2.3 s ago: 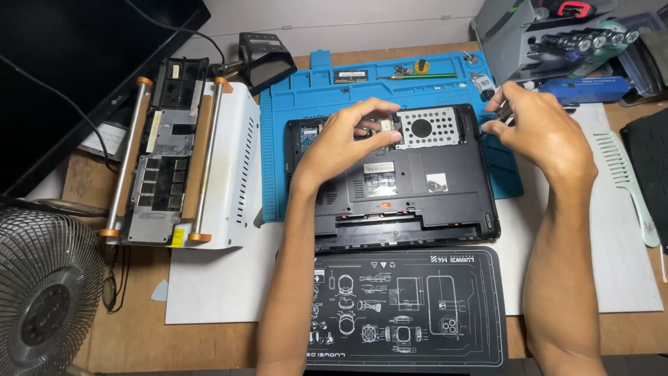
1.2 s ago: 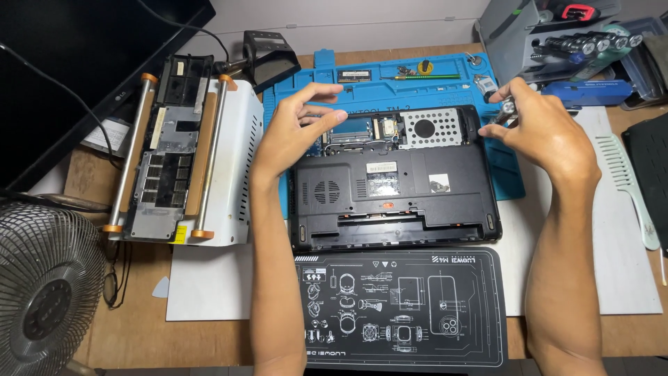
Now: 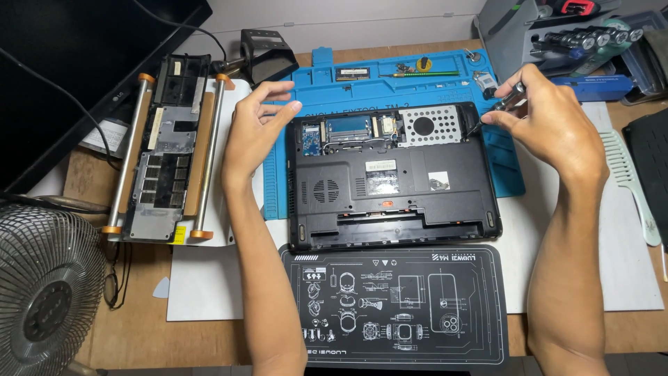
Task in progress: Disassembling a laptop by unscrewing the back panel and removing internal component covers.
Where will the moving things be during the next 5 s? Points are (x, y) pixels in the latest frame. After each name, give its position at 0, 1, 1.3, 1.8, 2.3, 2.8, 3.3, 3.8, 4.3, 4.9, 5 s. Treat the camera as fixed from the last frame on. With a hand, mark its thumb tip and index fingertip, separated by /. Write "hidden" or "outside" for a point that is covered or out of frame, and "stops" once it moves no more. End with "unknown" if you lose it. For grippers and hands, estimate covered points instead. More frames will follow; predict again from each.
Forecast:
black precision screwdriver with silver cap: (501, 107) (403, 106) (386, 107) (361, 106) (325, 106) (321, 109) (320, 99) stops
left hand: (297, 104)/(295, 84) (345, 120)/(349, 103) (362, 129)/(369, 110) (357, 126)/(357, 126) (332, 123)/(334, 118) (330, 121)/(327, 120) (326, 107)/(334, 96) (325, 103)/(326, 94) (326, 99)/(326, 89) (338, 101)/(321, 87) (333, 101)/(331, 81)
right hand: (486, 120)/(504, 100) (399, 106)/(408, 103) (376, 116)/(388, 110) (351, 117)/(356, 109) (334, 106)/(343, 89) (330, 115)/(324, 95) (338, 109)/(332, 86) (334, 107)/(315, 80) (330, 107)/(309, 80) (332, 107)/(310, 83) (333, 106)/(313, 85)

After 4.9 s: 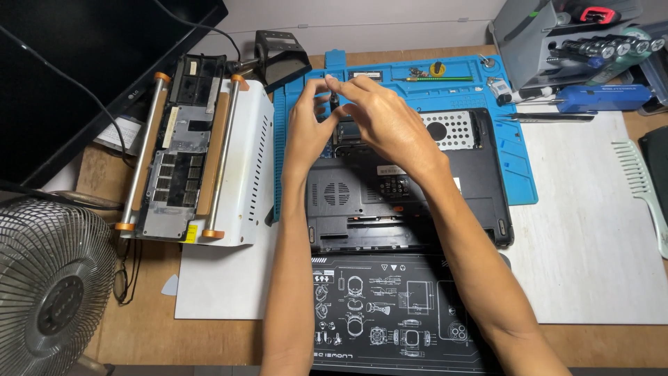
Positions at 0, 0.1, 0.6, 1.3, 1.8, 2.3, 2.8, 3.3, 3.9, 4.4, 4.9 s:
left hand: (352, 103)/(335, 89) (347, 103)/(346, 83) (357, 104)/(342, 83) (335, 105)/(341, 77) (341, 106)/(338, 69) (331, 112)/(338, 67) (337, 104)/(338, 75) (318, 107)/(326, 69) (323, 110)/(332, 73) (330, 115)/(337, 71) (326, 122)/(337, 69)
right hand: (347, 110)/(326, 85) (348, 109)/(329, 88) (354, 108)/(330, 84) (355, 106)/(333, 84) (357, 106)/(336, 72) (357, 105)/(335, 71) (353, 106)/(330, 90) (357, 104)/(335, 73) (358, 109)/(322, 81) (353, 107)/(328, 93) (353, 106)/(330, 93)

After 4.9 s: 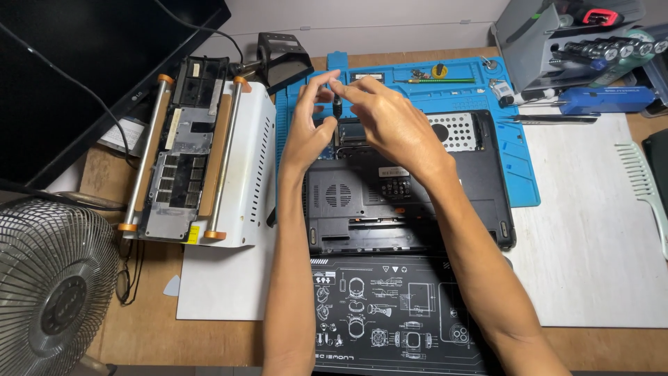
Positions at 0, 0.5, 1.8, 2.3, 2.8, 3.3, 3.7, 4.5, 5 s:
black precision screwdriver with silver cap: (337, 107) (338, 106) (337, 105) (337, 106) (337, 109) (336, 111) (336, 111) (376, 158) (367, 195)
left hand: (328, 125)/(339, 72) (327, 125)/(341, 67) (346, 111)/(339, 91) (348, 113)/(339, 90) (339, 104)/(346, 95) (346, 109)/(345, 102) (343, 110)/(349, 98) (375, 186)/(382, 182) (361, 206)/(374, 197)
right hand: (355, 109)/(332, 96) (358, 108)/(335, 97) (357, 108)/(331, 92) (357, 110)/(330, 94) (356, 109)/(330, 92) (353, 113)/(327, 97) (353, 115)/(329, 98) (367, 171)/(377, 158) (375, 211)/(358, 190)

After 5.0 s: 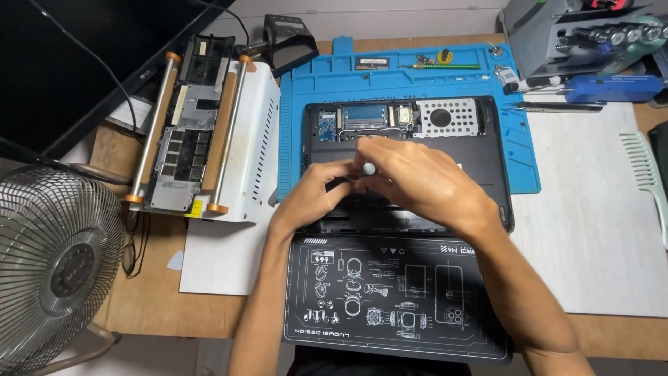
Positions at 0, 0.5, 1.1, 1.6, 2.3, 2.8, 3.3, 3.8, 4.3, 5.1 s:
left hand: (360, 184)/(373, 176) (358, 185)/(379, 168) (361, 185)/(366, 185) (356, 195)/(368, 156) (330, 194)/(352, 148) (336, 194)/(358, 150) (339, 196)/(363, 150) (342, 198)/(371, 162) (341, 196)/(362, 163) (351, 195)/(365, 175)

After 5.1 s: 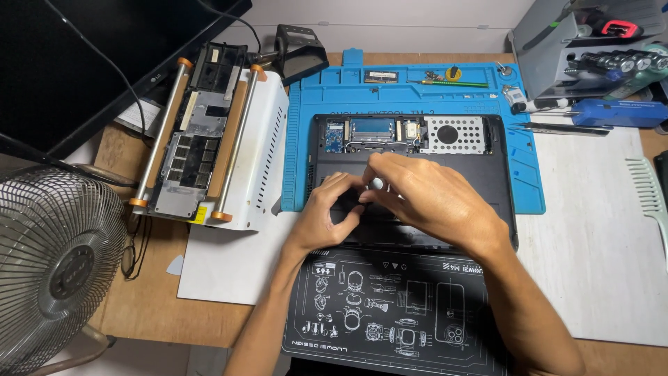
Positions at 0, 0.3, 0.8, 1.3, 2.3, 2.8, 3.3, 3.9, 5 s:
black precision screwdriver with silver cap: (375, 186) (384, 179) (385, 179) (385, 179) (455, 157) (440, 183) (453, 187) (449, 192) (446, 195)
left hand: (356, 209)/(372, 191) (366, 202)/(371, 192) (368, 200)/(369, 195) (369, 201)/(366, 197) (359, 132)/(367, 126) (375, 94)/(381, 91) (424, 143)/(430, 143) (442, 210)/(443, 204) (440, 209)/(440, 208)
right hand: (375, 197)/(369, 185) (389, 186)/(385, 175) (381, 188)/(392, 171) (380, 188)/(393, 172) (457, 155)/(473, 147) (436, 188)/(446, 175) (445, 196)/(454, 186) (446, 205)/(454, 198) (445, 207)/(459, 201)

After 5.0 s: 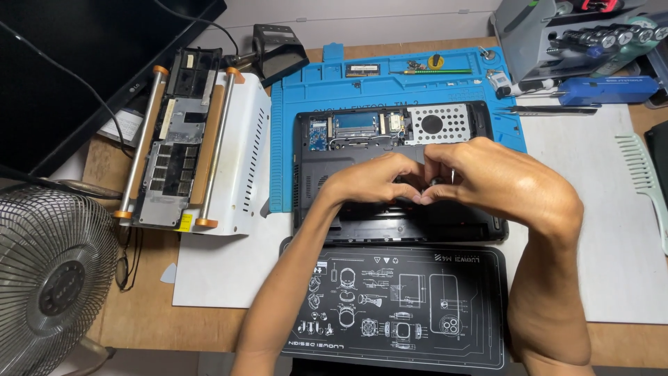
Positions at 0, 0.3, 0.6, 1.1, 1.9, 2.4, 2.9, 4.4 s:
left hand: (425, 201)/(425, 199) (429, 207)/(421, 198) (432, 220)/(428, 189) (415, 208)/(418, 178) (426, 197)/(426, 187) (432, 207)/(432, 197) (430, 207)/(425, 198) (421, 213)/(443, 174)
right hand: (427, 198)/(441, 192) (426, 200)/(432, 192) (429, 198)/(442, 189) (426, 198)/(445, 187) (427, 195)/(431, 184) (499, 206)/(506, 175) (443, 212)/(475, 206) (428, 198)/(443, 185)

